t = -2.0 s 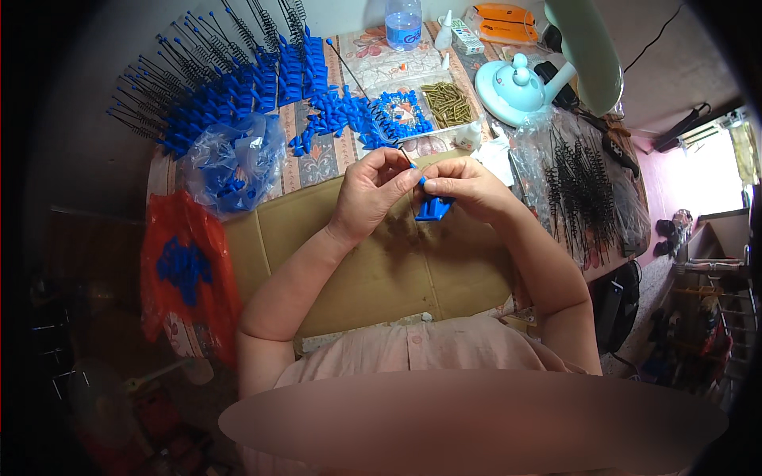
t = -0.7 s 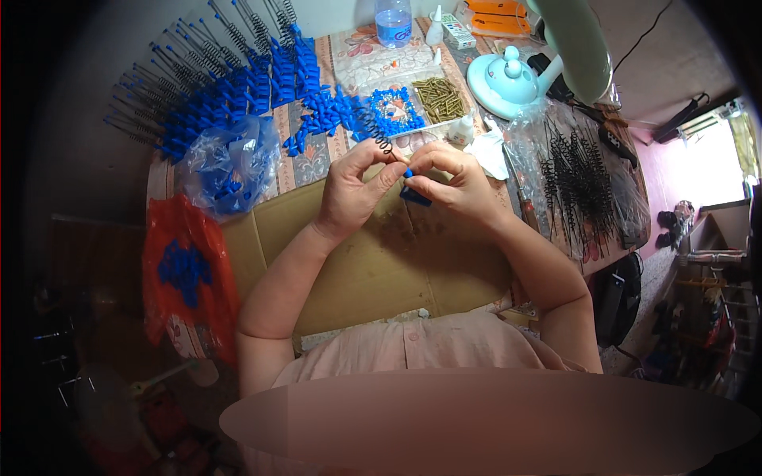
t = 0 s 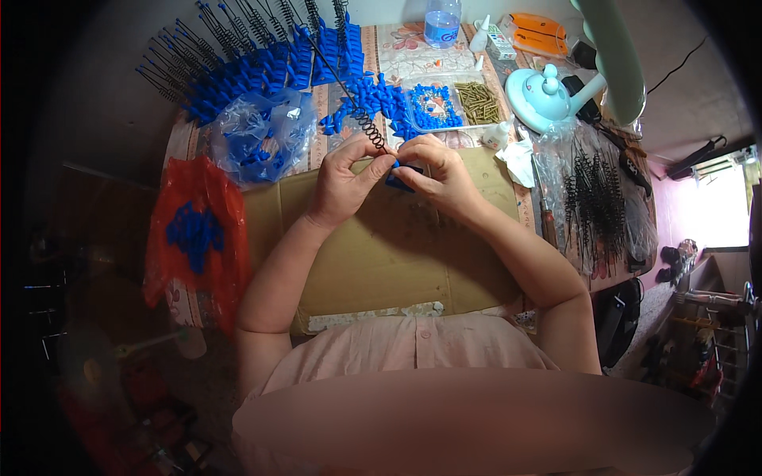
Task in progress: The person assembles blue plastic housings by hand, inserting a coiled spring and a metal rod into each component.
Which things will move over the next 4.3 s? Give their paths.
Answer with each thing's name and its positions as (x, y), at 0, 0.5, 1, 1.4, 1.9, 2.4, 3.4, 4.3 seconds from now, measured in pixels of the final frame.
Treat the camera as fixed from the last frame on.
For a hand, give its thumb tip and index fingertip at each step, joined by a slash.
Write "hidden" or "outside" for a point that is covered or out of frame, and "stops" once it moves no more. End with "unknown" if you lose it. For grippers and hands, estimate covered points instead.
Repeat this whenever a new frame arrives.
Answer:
black coiled spring rod with blue tip: (357, 109) (349, 116) (348, 119) (385, 134) (395, 131) (409, 129) stops
right hand: (395, 174)/(399, 165) (398, 174)/(401, 165) (395, 176)/(397, 167) (397, 177)/(399, 167) (407, 169)/(409, 153) stops

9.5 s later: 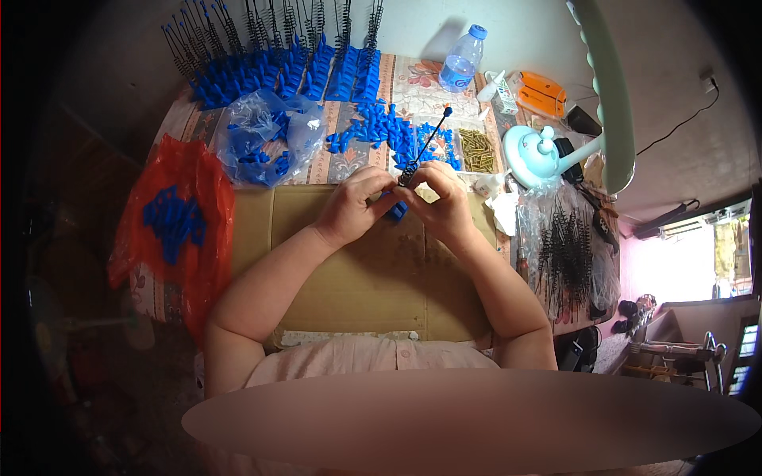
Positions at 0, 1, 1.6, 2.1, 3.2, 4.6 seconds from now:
black coiled spring rod with blue tip: (416, 162) (417, 163) (417, 164) (418, 164) (401, 157) (353, 142)
blue plastic housing: (398, 208) (398, 208) (398, 209) (399, 209) (394, 210) (384, 191)
left hand: (395, 198)/(393, 188) (395, 198)/(395, 185) (396, 197)/(397, 184) (396, 197)/(396, 184) (391, 198)/(389, 188) (366, 185)/(370, 180)

